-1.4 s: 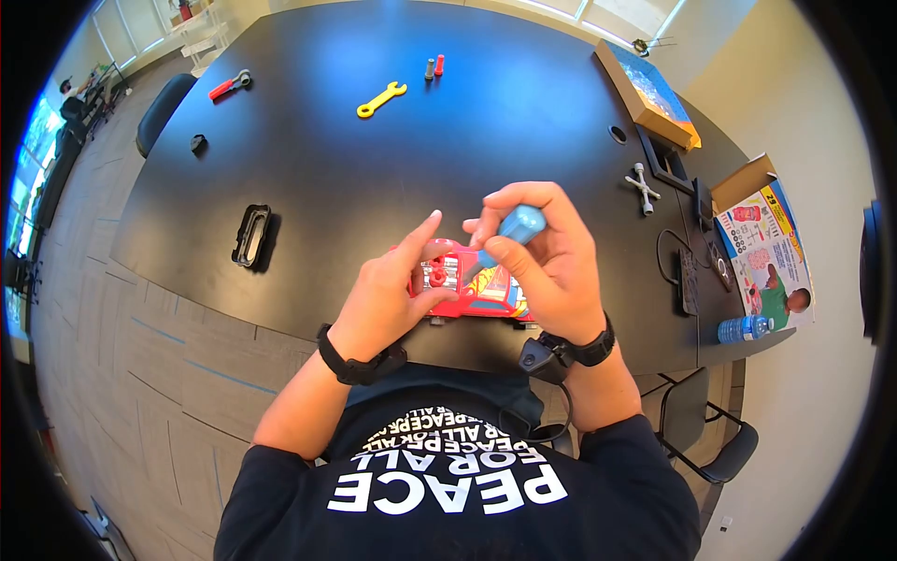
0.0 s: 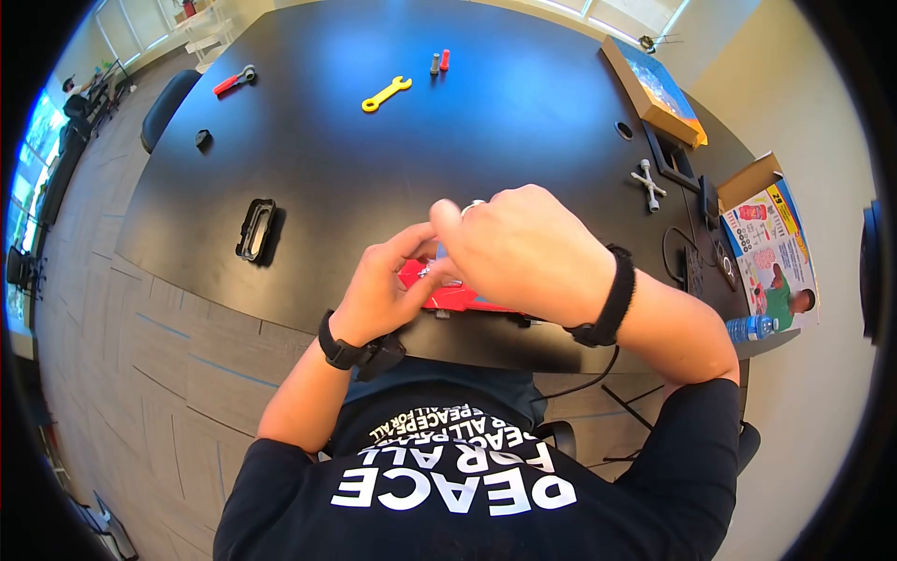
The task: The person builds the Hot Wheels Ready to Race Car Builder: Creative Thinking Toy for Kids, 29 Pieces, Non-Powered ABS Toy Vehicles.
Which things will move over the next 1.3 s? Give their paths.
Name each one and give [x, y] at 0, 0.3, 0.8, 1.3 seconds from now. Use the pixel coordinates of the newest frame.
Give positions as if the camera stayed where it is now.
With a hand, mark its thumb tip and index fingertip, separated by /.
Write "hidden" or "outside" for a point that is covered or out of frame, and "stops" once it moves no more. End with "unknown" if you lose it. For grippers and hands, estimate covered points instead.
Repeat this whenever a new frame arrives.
blue toy screwdriver with gray shaft: hidden [445, 259] [542, 218] [621, 186]
left hand: [442, 271]/[442, 226] [442, 275]/[448, 237] [442, 279]/[444, 253] [420, 298]/[425, 234]
right hand: [441, 266]/[464, 230] [457, 265]/[478, 242] [444, 267]/[463, 239] [602, 203]/[606, 200]

